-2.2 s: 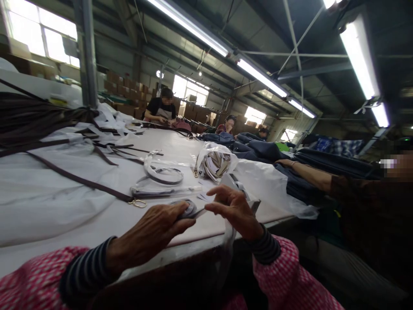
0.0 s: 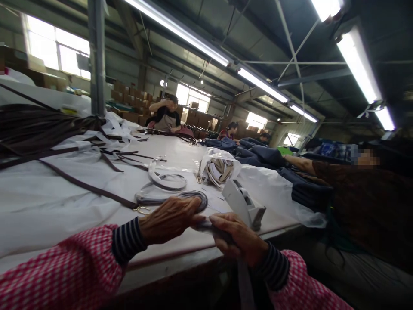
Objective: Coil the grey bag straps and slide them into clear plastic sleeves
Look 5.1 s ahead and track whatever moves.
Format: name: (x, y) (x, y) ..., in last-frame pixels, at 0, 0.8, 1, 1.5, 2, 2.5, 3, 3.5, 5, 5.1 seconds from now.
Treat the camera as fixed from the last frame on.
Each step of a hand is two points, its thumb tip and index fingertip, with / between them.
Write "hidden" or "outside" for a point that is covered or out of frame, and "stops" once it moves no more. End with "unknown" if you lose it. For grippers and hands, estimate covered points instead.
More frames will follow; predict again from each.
grey strap in clear plastic sleeve: (194, 203) (184, 232) (185, 234) (187, 235) (186, 238) (183, 228) (177, 213) (180, 211) (184, 187) (182, 185)
left hand: (206, 219)/(197, 216) (187, 262)/(176, 246) (186, 261)/(180, 245) (187, 253)/(180, 241) (185, 253)/(186, 239) (182, 245)/(191, 230) (172, 228)/(184, 216) (174, 220)/(179, 217) (186, 176)/(185, 186) (183, 174)/(183, 184)
right hand: (209, 215)/(204, 232) (195, 235)/(185, 225) (193, 235)/(185, 229) (194, 235)/(183, 220) (193, 233)/(191, 233) (188, 235)/(186, 229) (180, 226)/(180, 219) (184, 217)/(186, 215) (211, 194)/(214, 190) (211, 193)/(214, 190)

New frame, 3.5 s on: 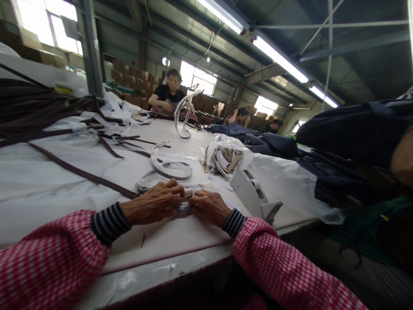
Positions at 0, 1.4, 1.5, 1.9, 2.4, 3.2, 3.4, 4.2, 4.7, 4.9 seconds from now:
grey strap in clear plastic sleeve: (185, 203) (191, 179) (187, 176) (184, 177) (189, 189) (202, 214) (201, 215) (197, 212) (196, 209) (195, 204)
white paper strip: hidden (216, 179) (215, 177) (204, 181) (200, 180) (203, 210) (204, 211) (199, 204) (197, 200) (195, 198)
left hand: (178, 213)/(184, 210) (192, 166)/(191, 178) (189, 164)/(188, 175) (186, 165)/(188, 173) (193, 174)/(194, 185) (203, 218)/(201, 220) (203, 223)/(196, 223) (195, 221)/(197, 212) (201, 221)/(200, 218) (199, 220)/(197, 218)
right hand: (189, 210)/(191, 208) (219, 185)/(222, 180) (218, 183)/(221, 180) (208, 185)/(212, 197) (196, 185)/(200, 196) (207, 222)/(200, 227) (203, 220)/(202, 226) (198, 219)/(199, 218) (201, 213)/(199, 216) (203, 210)/(199, 211)

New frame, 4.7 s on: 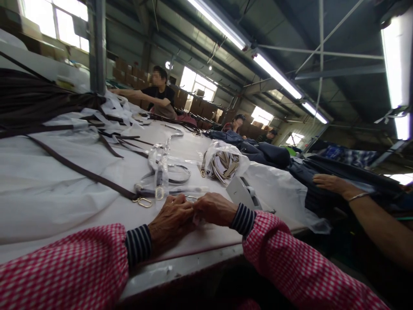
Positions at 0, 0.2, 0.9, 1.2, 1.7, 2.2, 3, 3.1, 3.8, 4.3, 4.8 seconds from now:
grey strap in clear plastic sleeve: (194, 212) (193, 207) (188, 198) (191, 201) (195, 200) (195, 213) (193, 204) (193, 198) (197, 191) (196, 190) (188, 197)
white paper strip: (195, 203) (194, 201) (192, 196) (194, 195) (199, 200) (197, 202) (196, 205) (196, 199) (200, 189) (198, 188) (194, 188)
piece of clear tape: hidden hidden hidden hidden hidden hidden (274, 225) (274, 220) (209, 200) (200, 192) hidden
left hand: (199, 224)/(198, 221) (197, 223)/(195, 221) (195, 201)/(188, 205) (194, 202)/(192, 204) (199, 201)/(195, 206) (190, 222)/(195, 224) (194, 208)/(192, 205) (195, 199)/(191, 201) (199, 192)/(194, 196) (195, 192)/(195, 195) (193, 185)/(189, 195)
right hand: (199, 217)/(197, 219) (201, 213)/(197, 215) (201, 207)/(192, 195) (203, 211)/(196, 192) (208, 220)/(204, 195) (271, 206)/(269, 211) (278, 217)/(278, 223) (274, 217)/(277, 224) (212, 196)/(213, 206) (201, 188)/(204, 202) (198, 191)/(195, 207)

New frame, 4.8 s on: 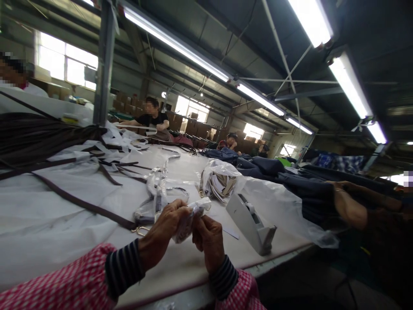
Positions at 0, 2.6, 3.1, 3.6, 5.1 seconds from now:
grey strap in clear plastic sleeve: hidden (192, 220) (206, 234) (207, 264) (197, 251)
left hand: (193, 208)/(189, 219) (198, 222)/(193, 225) (205, 265)/(217, 249) (205, 261)/(201, 267) (186, 235)/(185, 239)
right hand: (197, 214)/(196, 232) (199, 250)/(195, 256) unknown

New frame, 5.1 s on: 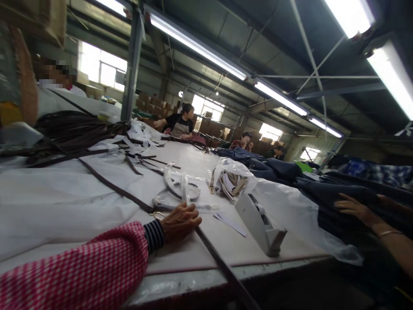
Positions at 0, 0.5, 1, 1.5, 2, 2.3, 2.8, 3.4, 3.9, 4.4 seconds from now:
grey strap in clear plastic sleeve: (205, 241) (208, 255) (218, 234) (237, 253) (221, 245) (217, 250) (216, 248) (215, 244) (221, 249) (216, 239)
left hand: (196, 224)/(195, 227) (218, 262)/(212, 264) (202, 231)/(196, 226) (216, 235)/(211, 239) (216, 243)/(208, 251) (221, 244)/(209, 256) (213, 265)/(224, 255) (219, 243)/(203, 249) (216, 244)/(204, 252) (212, 244)/(208, 252)

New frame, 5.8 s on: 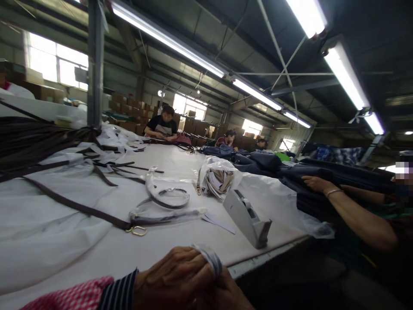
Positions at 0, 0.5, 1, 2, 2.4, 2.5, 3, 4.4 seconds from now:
grey strap in clear plastic sleeve: (209, 258) outside (240, 307) (207, 238) (204, 271) (203, 280) (206, 223) (213, 195)
right hand: (193, 278)/(190, 294) outside (252, 275)/(247, 276) (200, 286)/outside outside (226, 289)/(226, 280) (197, 237)/(188, 235) (214, 210)/(206, 211)

